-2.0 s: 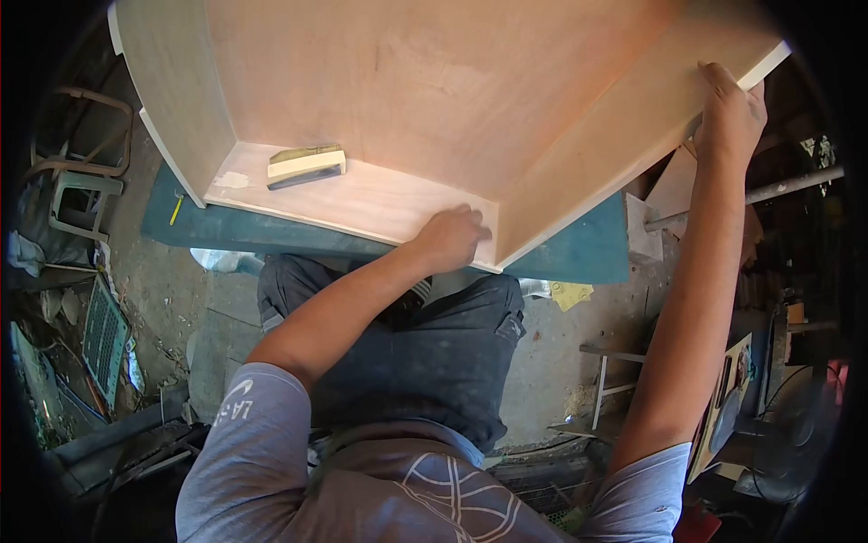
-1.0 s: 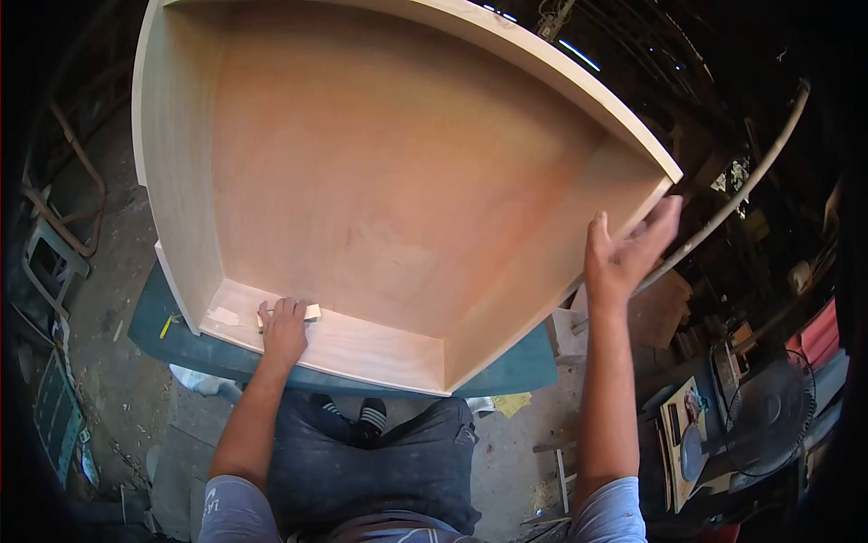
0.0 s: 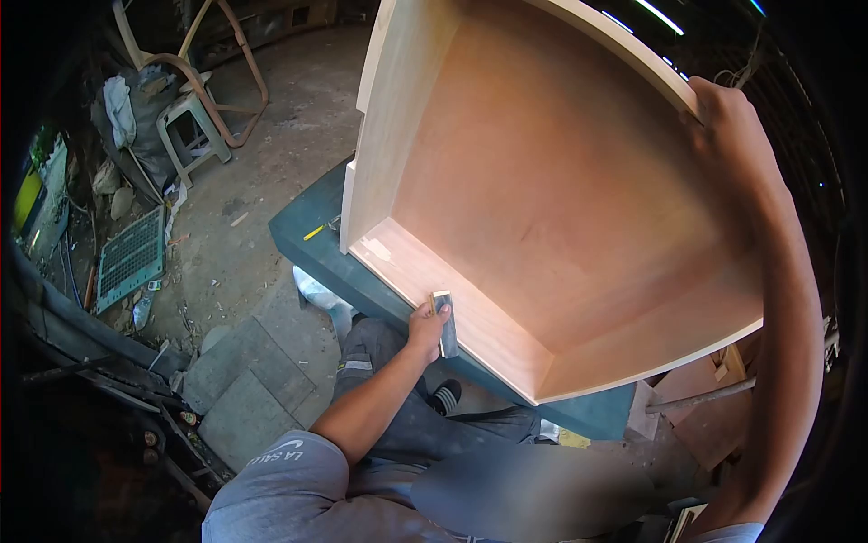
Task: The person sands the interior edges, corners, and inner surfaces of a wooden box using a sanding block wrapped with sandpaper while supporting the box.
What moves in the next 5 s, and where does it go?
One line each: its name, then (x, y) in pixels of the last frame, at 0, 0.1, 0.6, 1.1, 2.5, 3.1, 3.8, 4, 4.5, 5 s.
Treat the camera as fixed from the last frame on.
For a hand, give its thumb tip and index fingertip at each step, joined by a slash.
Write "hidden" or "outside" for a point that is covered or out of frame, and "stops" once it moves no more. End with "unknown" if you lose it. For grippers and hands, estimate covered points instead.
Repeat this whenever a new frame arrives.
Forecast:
large plywood box: (549, 183) (556, 178) (604, 184) (571, 233) (572, 262) (575, 262) (576, 262) (573, 259) (573, 256) (568, 251)
sanding block wrapped with sandpaper: (443, 324) (445, 319) (392, 124) (412, 115) (552, 374) (544, 385) (547, 382) (548, 383) (550, 382) (530, 346)
left hand: (448, 306)/(449, 306) (450, 301)/(451, 300) (405, 108)/(401, 108) (435, 113)/(413, 94) (552, 383)/(551, 360) (545, 399)/(562, 360) (544, 406)/(539, 369) (539, 417)/(546, 378) (545, 397)/(548, 371) (521, 355)/(535, 338)
right hand: (691, 114)/(694, 102) (709, 111)/(710, 100) (765, 283)/(769, 278) (630, 361)/(640, 358) (662, 355)/(671, 348) stops

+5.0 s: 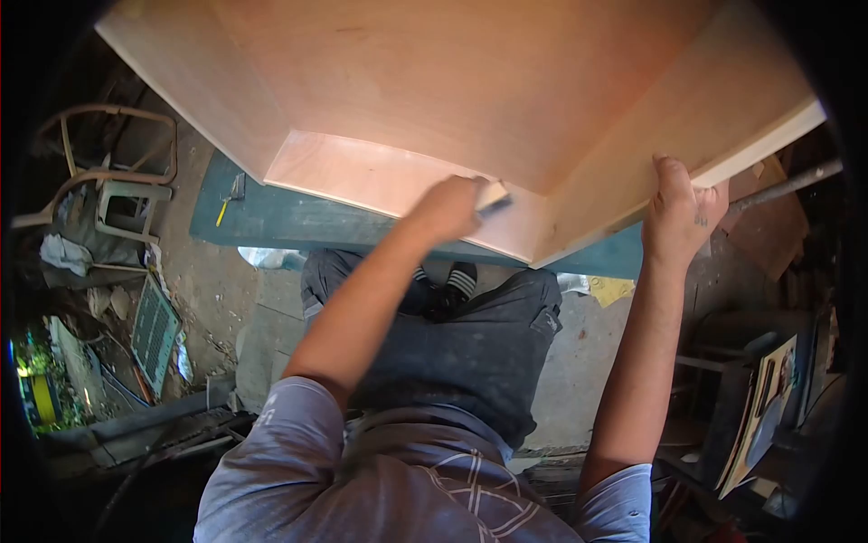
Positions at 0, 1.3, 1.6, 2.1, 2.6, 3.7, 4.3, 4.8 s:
large plywood box: (461, 61) (434, 78) (428, 78) (430, 58) (422, 56) (433, 55) (440, 54) (447, 54)
sanding block wrapped with sandpaper: (483, 200) (362, 178) (413, 195) (448, 209) (338, 151) (455, 164) (388, 154) (386, 153)
left hand: (470, 217)/(484, 187) (361, 187)/(379, 170) (407, 198)/(425, 182) (436, 211)/(458, 200) (341, 160)/(350, 140) (447, 172)/(459, 165) (380, 159)/(390, 153) (377, 163)/(385, 145)
right hand: (670, 152)/(679, 135) (648, 132)/(654, 124) (655, 126)/(662, 118) (665, 143)/(673, 129) (683, 132)/(683, 124) (676, 149)/(675, 134) stops

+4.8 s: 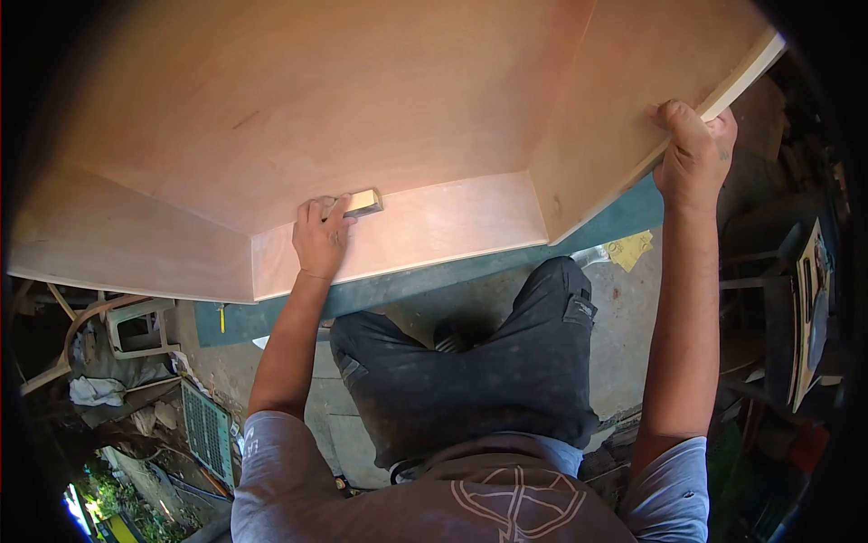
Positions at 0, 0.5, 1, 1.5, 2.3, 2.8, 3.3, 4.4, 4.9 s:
large plywood box: (359, 88) (355, 88) (377, 82) (380, 82) (323, 97) (332, 98) (337, 110) (338, 115) (335, 117)
sanding block wrapped with sandpaper: (353, 206) (440, 186) (464, 182) (423, 189) (393, 201) (494, 225) (383, 239) (427, 252) (396, 257)
left hand: (349, 219)/(348, 199) (434, 196)/(437, 181) (460, 189)/(463, 180) (407, 204)/(412, 196) (390, 211)/(390, 190) (486, 236)/(494, 217) (384, 248)/(388, 225) (422, 262)/(427, 240) (394, 269)/(394, 246)
right hand: (666, 106)/(657, 81) (662, 98)/(655, 75) (662, 109)/(658, 90) (654, 100)/(647, 78) (667, 91)/(661, 80) stops

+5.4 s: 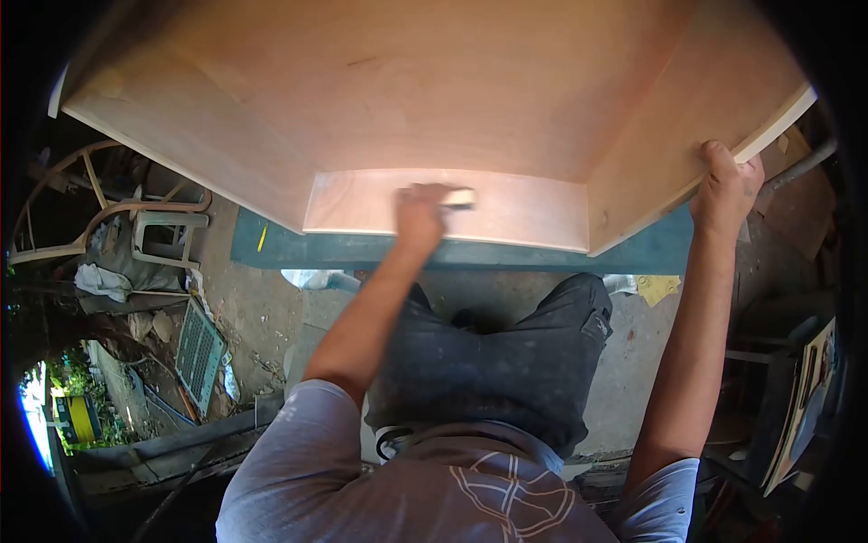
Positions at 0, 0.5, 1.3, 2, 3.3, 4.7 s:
large plywood box: (454, 75) (456, 68) (455, 44) (477, 18) (448, 88) (447, 81)
sanding block wrapped with sandpaper: (448, 200) (426, 177) (512, 187) (541, 183) (508, 224) (515, 209)
left hand: (446, 208)/(455, 189) (429, 187)/(436, 166) (501, 194)/(512, 183) (535, 192)/(544, 175) (495, 232)/(506, 217) (508, 218)/(515, 204)
right hand: (708, 140)/(711, 124) (706, 144)/(708, 126) (693, 138)/(703, 123) (676, 164)/(683, 144) (586, 226)/(590, 221) (589, 231)/(593, 226)

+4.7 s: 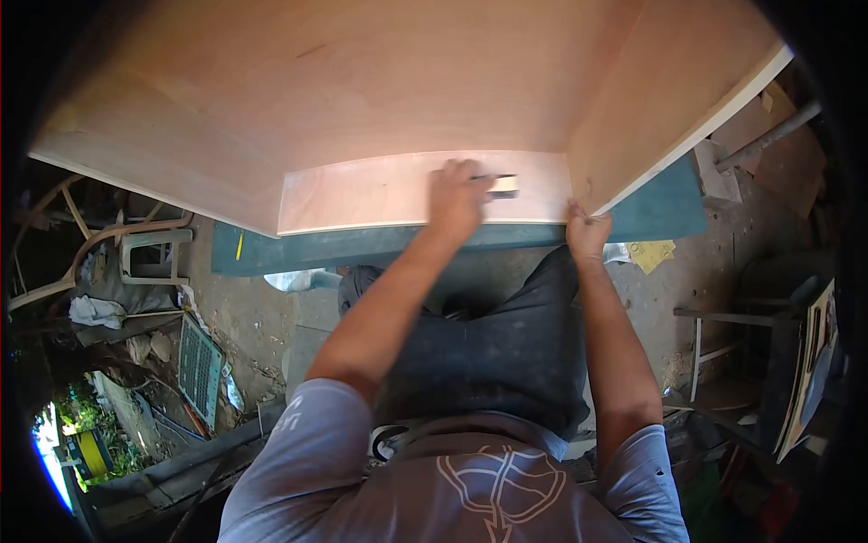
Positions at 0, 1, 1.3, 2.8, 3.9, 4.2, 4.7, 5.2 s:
large plywood box: (407, 61) (408, 45) (411, 46) (413, 45) (411, 46) (409, 45) (403, 37) (419, 38)
sanding block wrapped with sandpaper: (491, 186) (451, 155) (495, 164) (555, 181) (542, 198) (463, 198) (494, 198) (518, 204)
left hand: (484, 196)/(490, 181) (446, 163)/(453, 149) (487, 173)/(495, 158) (546, 188)/(553, 175) (527, 208)/(535, 194) (455, 209)/(464, 193) (486, 211)/(493, 198) (505, 211)/(517, 197)
right hand: (573, 201)/(577, 197) (570, 199)/(574, 192) (572, 200)/(574, 194) (577, 211)/(577, 192) (575, 215)/(578, 192) (574, 211)/(579, 184) (575, 212)/(588, 174) (618, 142)/(629, 114)

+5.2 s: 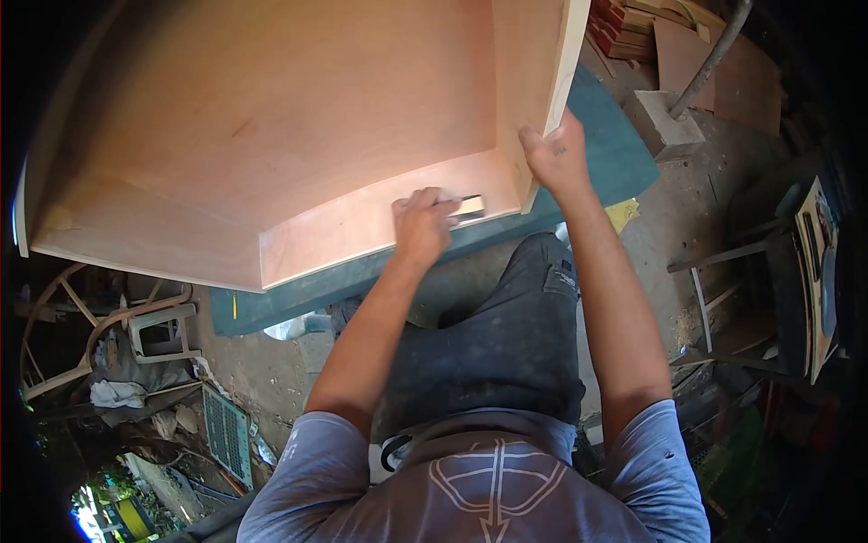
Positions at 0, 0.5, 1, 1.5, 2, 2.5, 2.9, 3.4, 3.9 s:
large plywood box: (319, 95) (328, 101) (332, 105) (329, 120) (328, 120) (324, 117) (325, 116) (328, 107) (330, 100)
sanding block wrapped with sandpaper: (460, 209) (459, 215) (388, 228) (419, 224) (444, 220) (447, 218) (364, 227) (355, 208) (410, 175)
left hand: (451, 219)/(456, 204) (444, 226)/(454, 211) (382, 240)/(384, 227) (409, 235)/(417, 222) (433, 232)/(441, 217) (432, 229)/(436, 215) (365, 239)/(362, 226) (352, 218)/(353, 203) (400, 184)/(407, 171)
right hand: (519, 122)/(525, 92) (522, 164)/(521, 137) (522, 160)/(519, 137) (526, 158)/(521, 142) stops

